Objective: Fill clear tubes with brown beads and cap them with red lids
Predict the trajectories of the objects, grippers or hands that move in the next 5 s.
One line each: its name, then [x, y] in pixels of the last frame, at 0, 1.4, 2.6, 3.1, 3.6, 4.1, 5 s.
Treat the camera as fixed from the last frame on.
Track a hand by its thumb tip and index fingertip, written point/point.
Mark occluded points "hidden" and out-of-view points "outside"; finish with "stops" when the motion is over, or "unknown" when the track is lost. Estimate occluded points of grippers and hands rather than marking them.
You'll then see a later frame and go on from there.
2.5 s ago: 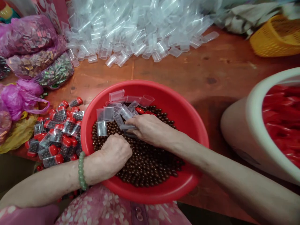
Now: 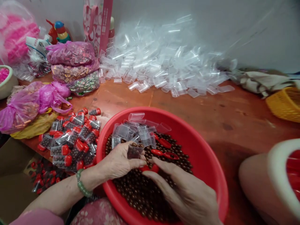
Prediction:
clear plastic tube: [135, 151] [143, 161] [142, 159] [141, 162] [138, 158] [139, 157] [138, 155]
red lid: [150, 168] [153, 158] [163, 156] [143, 154] [140, 150] [141, 150] [143, 149]
left hand: [157, 167]/[145, 155] [147, 167]/[154, 170] [144, 165]/[154, 164] [152, 171]/[164, 176] [147, 170]/[145, 172] [149, 169]/[144, 170] [147, 163]/[145, 166]
right hand: [150, 171]/[150, 161] [158, 164]/[151, 154] [166, 163]/[164, 154] [146, 161]/[144, 152] [137, 166]/[137, 145] [134, 164]/[137, 142] [143, 154]/[142, 148]

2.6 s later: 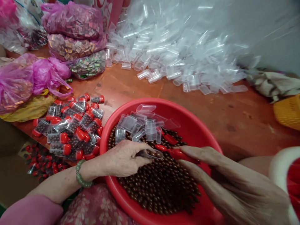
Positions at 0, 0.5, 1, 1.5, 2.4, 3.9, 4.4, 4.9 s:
clear plastic tube: [150, 154] [150, 158] [148, 153] [149, 153] [147, 150] [130, 174] hidden hidden
red lid: [178, 154] [157, 151] [152, 146] [153, 145] [154, 144] [132, 162] hidden hidden
left hand: [153, 161]/[163, 160] [163, 169]/[177, 175] [158, 167]/[156, 170] [159, 166]/[155, 168] [156, 159]/[154, 162] [134, 146]/[143, 155] unknown
right hand: [182, 162]/[180, 152] [158, 158]/[161, 150] [146, 162]/[151, 140] [141, 159]/[150, 137] [153, 150]/[153, 143] [134, 170]/[131, 157] [149, 160]/[143, 142] [142, 148]/[137, 144]

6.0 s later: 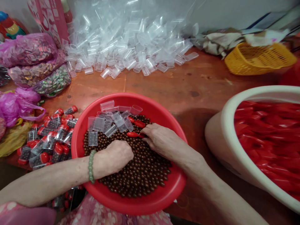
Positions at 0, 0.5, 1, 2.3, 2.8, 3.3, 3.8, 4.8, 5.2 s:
clear plastic tube: hidden [128, 154] [129, 148] [121, 141] [120, 140] [121, 138] [117, 137] [118, 139] [117, 140]
red lid: [133, 134] [143, 132] [138, 143] [132, 135] [133, 138] [132, 144] [144, 136] [137, 127] [122, 130]
left hand: [123, 154]/[123, 159] [130, 166]/[135, 150] [135, 164]/[139, 143] [128, 154]/[130, 137] [127, 151]/[130, 135] [126, 149]/[130, 132] [122, 144]/[130, 135] [121, 146]/[129, 139] [121, 147]/[130, 141]
right hand: [145, 137]/[142, 139] [141, 135]/[136, 127] [136, 141]/[128, 140] [129, 135]/[128, 134] [129, 141]/[130, 146] [130, 149]/[125, 143] [146, 137]/[142, 132] [135, 132]/[138, 119] [125, 134]/[121, 126]

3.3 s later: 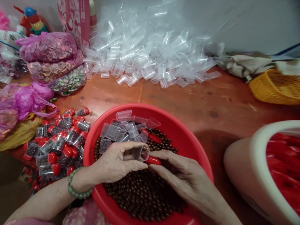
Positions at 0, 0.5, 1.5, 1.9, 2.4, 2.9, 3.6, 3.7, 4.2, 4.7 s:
clear plastic tube: [141, 153] [140, 151] [140, 154] [136, 154] [133, 154] [137, 154] [133, 149] stops
red lid: [153, 161] [171, 156] [163, 145] [148, 147] [137, 152] [147, 144] [160, 133] [157, 131] [135, 138] [136, 140]
left hand: [149, 167]/[151, 147] [146, 162]/[155, 152] [144, 163]/[153, 156] [143, 164]/[152, 158] [140, 162]/[147, 158] [139, 162]/[145, 162] [138, 168]/[145, 153] [136, 167]/[145, 152] [138, 158]/[146, 152] [134, 152]/[144, 151]
right hand: [151, 167]/[145, 159] [175, 158]/[169, 151] [161, 150]/[165, 136] [152, 152]/[151, 143] [152, 157]/[133, 154] unknown

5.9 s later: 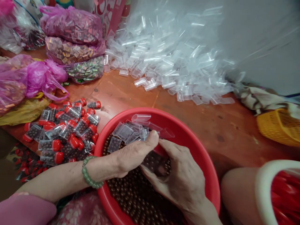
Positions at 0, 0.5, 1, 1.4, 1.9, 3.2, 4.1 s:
red lid: [159, 149] [142, 167] hidden hidden hidden hidden hidden
clear plastic tube: hidden hidden [153, 144] [153, 147] hidden [135, 155] [142, 166]
red lid: [166, 148] [166, 148] [166, 148] [166, 148] [166, 148] [161, 141] [149, 158]
left hand: [158, 136]/[174, 161] [125, 163]/[137, 157] [63, 127]/[71, 113] [118, 148]/[123, 139] [126, 151]/[126, 148] [137, 159]/[141, 156] [157, 175]/[147, 164]
right hand: [144, 158]/[155, 139] [139, 176]/[129, 164] [164, 149]/[160, 140] [151, 152]/[152, 146] [138, 173]/[136, 178] [164, 149]/[162, 143] [161, 176]/[162, 178]

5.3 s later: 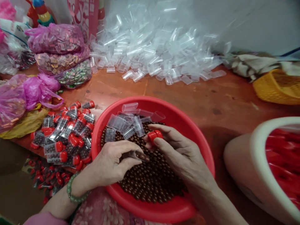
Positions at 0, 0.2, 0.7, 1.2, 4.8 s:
clear plastic tube: [137, 156] [135, 157] [131, 148] [133, 152] hidden
red lid: [155, 136] [161, 150] [160, 154] [139, 145] hidden
left hand: [139, 159]/[146, 156] [142, 162]/[147, 158] [138, 152]/[141, 148] [142, 158]/[149, 152] outside
right hand: [153, 138]/[149, 130] [157, 150]/[154, 143] [157, 158]/[154, 150] [143, 150]/[141, 142] outside

